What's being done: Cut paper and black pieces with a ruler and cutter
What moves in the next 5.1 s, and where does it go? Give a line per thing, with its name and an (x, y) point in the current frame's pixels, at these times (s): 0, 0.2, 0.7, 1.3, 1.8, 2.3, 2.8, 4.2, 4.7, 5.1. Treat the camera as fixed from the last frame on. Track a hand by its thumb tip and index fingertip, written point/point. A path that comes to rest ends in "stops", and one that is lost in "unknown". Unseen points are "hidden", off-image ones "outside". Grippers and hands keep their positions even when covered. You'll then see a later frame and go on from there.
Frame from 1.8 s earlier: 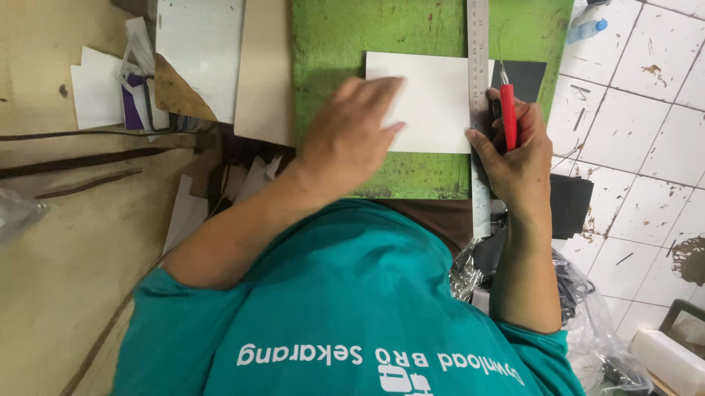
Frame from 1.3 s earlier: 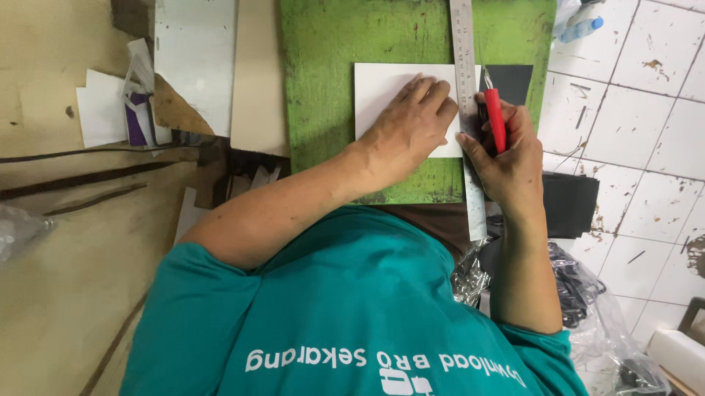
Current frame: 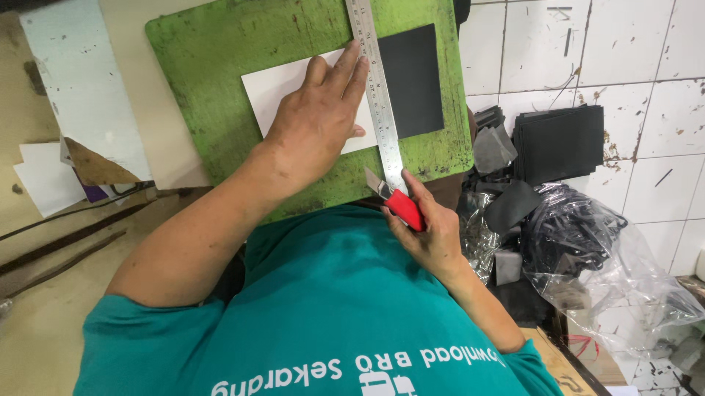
steel ruler: (378, 97) (378, 96) (378, 98) (378, 96) (379, 96) (379, 97) (379, 97) (384, 112) stops
red utility cutter: (401, 206) (401, 206) (401, 206) (399, 204) (401, 205) (400, 206) (401, 205) (424, 185) (405, 88) (395, 77)
left hand: (361, 133)/(362, 60) (359, 134)/(362, 59) (358, 132)/(363, 60) (360, 133)/(363, 59) (361, 133)/(363, 59) (361, 132)/(363, 60) (359, 132)/(362, 60) (395, 141)/(365, 57) (391, 136)/(371, 75) (388, 141)/(374, 70)
right hand: (386, 214)/(407, 174) (386, 216)/(406, 178) (388, 213)/(407, 175) (388, 214)/(407, 175) (388, 214)/(408, 173) (389, 214)/(408, 175) (386, 214)/(404, 179) (418, 195)/(423, 167) (408, 130)/(422, 85) (401, 138)/(405, 76)

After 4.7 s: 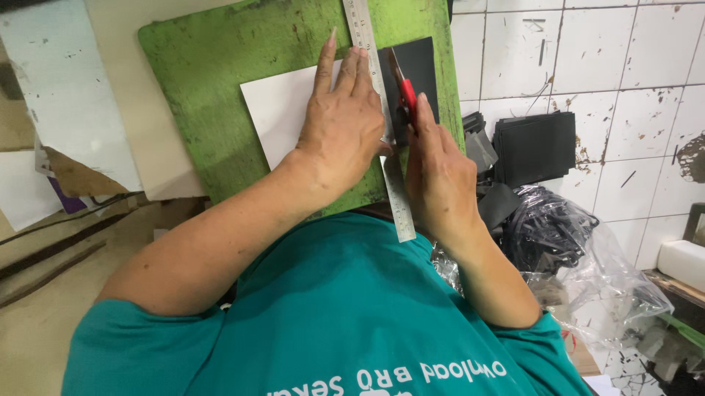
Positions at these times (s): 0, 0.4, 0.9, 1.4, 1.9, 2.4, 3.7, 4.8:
red utility cutter: (409, 99) (398, 88) (420, 196) (403, 88) (413, 163) (432, 136) (422, 192) (431, 180)
right hand: (410, 139)/(425, 97) (403, 147)/(408, 88) (438, 250)/(432, 204) (408, 134)/(417, 89) (422, 213)/(422, 168) (437, 202)/(447, 146) (444, 244)/(433, 197) (450, 236)/(438, 177)

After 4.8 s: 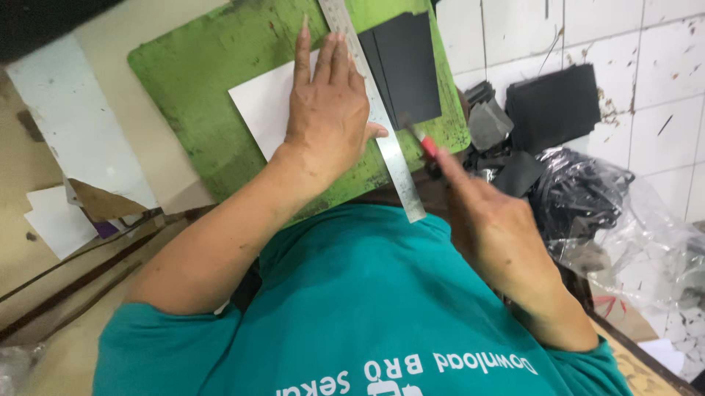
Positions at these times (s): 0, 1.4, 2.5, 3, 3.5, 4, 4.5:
white card template: (286, 113) (291, 103) (301, 101) (301, 101) (322, 102) (301, 97) (213, 169)
steel ruler: (373, 105) (372, 105) (322, 133) (370, 99) (409, 77) (406, 70) (403, 67)
red utility cutter: (430, 148) (482, 4) (479, 128) (458, 135) (489, 130) (429, 86) (398, 46)
small black offcut: (403, 70) (416, 62) (191, 213) hidden hidden hidden hidden
left hand: (389, 131)/(352, 61) (386, 124)/(354, 57) (175, 214)/(181, 220) (135, 239)/(104, 237) (325, 144)/(267, 60) (258, 85)/(244, 79) (199, 166)/(218, 155)
right hand: (458, 203)/(435, 144) (432, 71)/(453, 57) (399, 199)/(413, 211) (395, 197)/(423, 184) (441, 163)/(460, 168) (425, 117)/(453, 83) (401, 96)/(403, 53)

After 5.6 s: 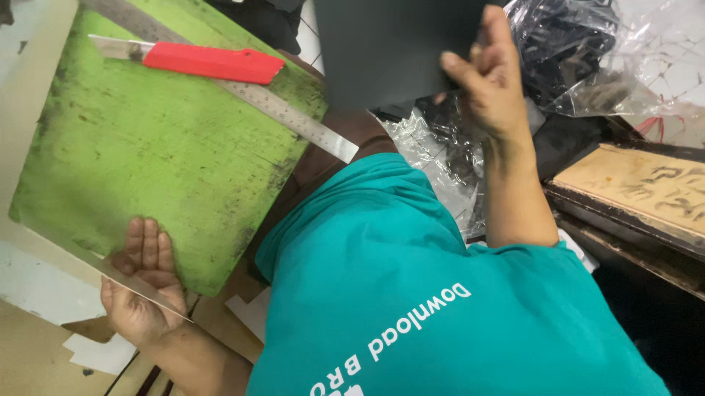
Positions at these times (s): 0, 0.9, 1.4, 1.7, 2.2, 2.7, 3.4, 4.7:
white card template: (105, 270) (110, 255) (144, 219) (142, 207) (71, 263) stops
red utility cutter: (198, 61) (198, 61) (198, 61) (216, 46) (227, 30) (226, 32) (230, 48) (229, 45)
left hand: (124, 268)/(133, 267) (114, 260)/(127, 242) (108, 257)/(112, 258) (80, 243)/(78, 237) outside outside outside outside
right hand: (440, 54)/(468, 11) (471, 56)/(480, 36) (415, 20)/(412, 7) (244, 125)/(219, 95) (207, 116)/(172, 76) (209, 124)/(177, 80) (216, 142)/(193, 98) (212, 126)/(183, 79)

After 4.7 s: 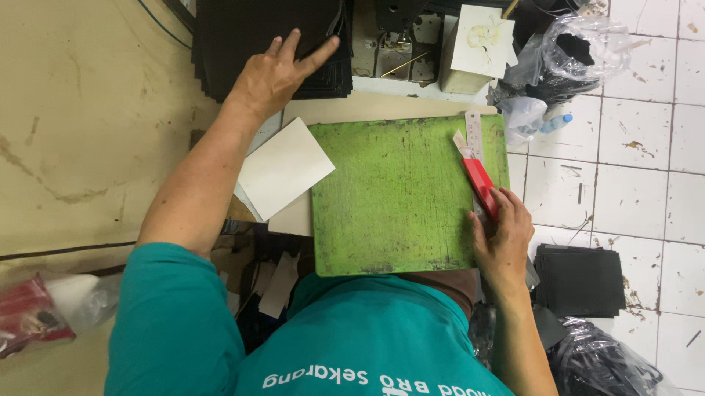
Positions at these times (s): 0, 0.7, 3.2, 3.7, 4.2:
steel ruler: (478, 198) (477, 193) (511, 171) (336, 109) (329, 116)
red utility cutter: (479, 184) (474, 171) (534, 221) (388, 114) (388, 108)
bunch of large black sheets: (270, 31) (267, 23) hidden hidden (157, 224)
left hand: (286, 65)/(334, 42) (275, 70)/(315, 43) unknown
right hand: (472, 216)/(492, 190) (470, 189)/(491, 171) (535, 239)/(543, 210) (408, 125)/(383, 106) (388, 115)/(386, 90)

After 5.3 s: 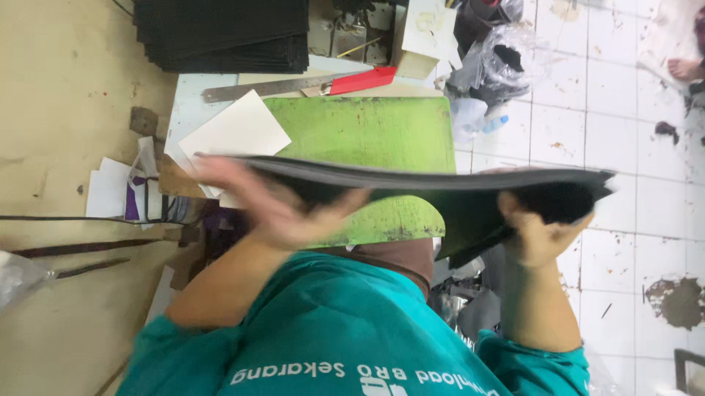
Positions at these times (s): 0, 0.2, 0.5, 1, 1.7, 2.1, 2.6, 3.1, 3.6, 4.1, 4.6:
bunch of large black sheets: (413, 189) (411, 182) (409, 181) (404, 188) (479, 168) (473, 121) (444, 128) (461, 135) (444, 136) (452, 133) (459, 139)
left hand: (323, 195)/(352, 187) (289, 167)/(217, 111) (330, 163)/(330, 126) (317, 181)/(327, 144) (382, 143)/(408, 127) (369, 132)/(355, 93) (369, 146)/(370, 132) (368, 141)/(376, 126) (367, 149)/(371, 143) (384, 132)/(382, 80) (389, 135)/(401, 93)
right hand: (514, 195)/(551, 174) (498, 201)/(497, 180) (492, 194)/(510, 173) (493, 185)/(500, 169) (519, 174)/(517, 152) (521, 153)/(529, 146) (486, 166)/(487, 152) (500, 167)/(505, 150) (489, 173)/(493, 158) (490, 172)/(506, 154) (531, 169)/(608, 151)

